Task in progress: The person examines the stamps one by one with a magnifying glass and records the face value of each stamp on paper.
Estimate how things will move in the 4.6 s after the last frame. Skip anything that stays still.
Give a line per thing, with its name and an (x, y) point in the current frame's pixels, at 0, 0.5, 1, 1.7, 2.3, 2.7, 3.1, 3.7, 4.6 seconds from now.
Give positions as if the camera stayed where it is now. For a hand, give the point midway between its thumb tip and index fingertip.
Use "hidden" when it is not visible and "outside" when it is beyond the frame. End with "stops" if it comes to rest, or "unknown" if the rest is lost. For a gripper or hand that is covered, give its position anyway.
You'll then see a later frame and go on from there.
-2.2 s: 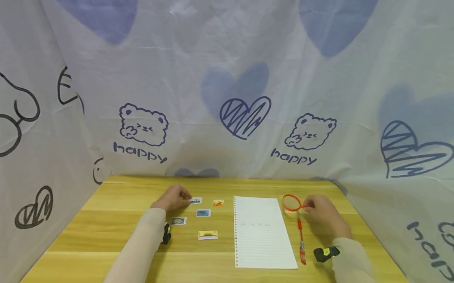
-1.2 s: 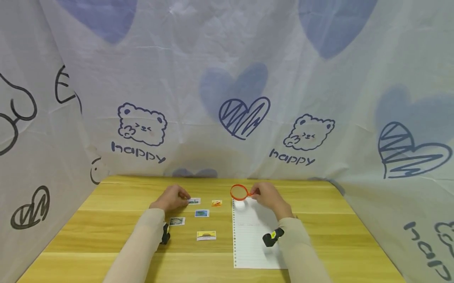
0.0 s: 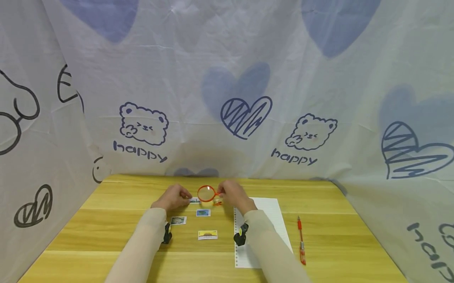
orange magnifying glass: (214, 194) (210, 197) (209, 198) (212, 197) (246, 199) (273, 205) (301, 211) (325, 216) (332, 225)
right hand: (218, 192) (213, 195) (213, 197) (216, 195) (248, 198) (275, 203) (301, 210) (323, 215) (330, 222)

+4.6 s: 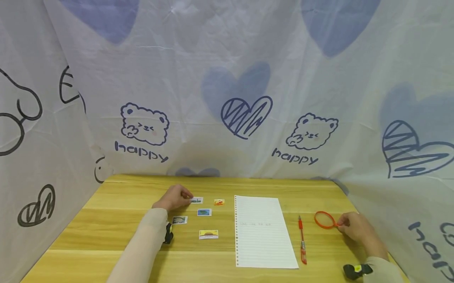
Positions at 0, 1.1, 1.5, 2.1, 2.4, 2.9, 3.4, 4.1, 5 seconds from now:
left hand: (192, 197) (192, 197) (194, 195) (214, 208) (227, 218) (237, 226) (238, 230) stops
right hand: (331, 222) (331, 222) (323, 211) (305, 215) (299, 218) (295, 221) (295, 223) (294, 224) (298, 220)

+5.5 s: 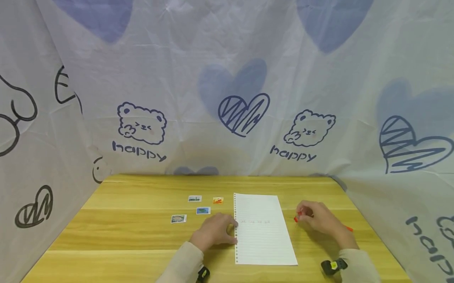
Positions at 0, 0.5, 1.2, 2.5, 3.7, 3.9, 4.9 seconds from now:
red pen: (299, 215) (300, 205) (299, 205) (291, 207) stops
right hand: (293, 212) (288, 211) (279, 206) (271, 213) stops

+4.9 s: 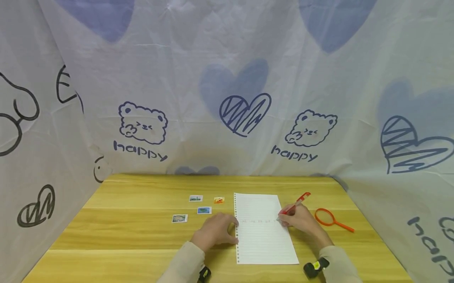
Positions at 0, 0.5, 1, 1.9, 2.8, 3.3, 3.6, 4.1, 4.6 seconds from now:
red pen: (294, 205) (293, 205) (293, 205) (295, 203) (301, 206) (305, 214) (300, 223) (305, 231) (309, 237)
right hand: (275, 212) (276, 212) (275, 212) (277, 210) (284, 209) (290, 207) (294, 209) (296, 214) (297, 217)

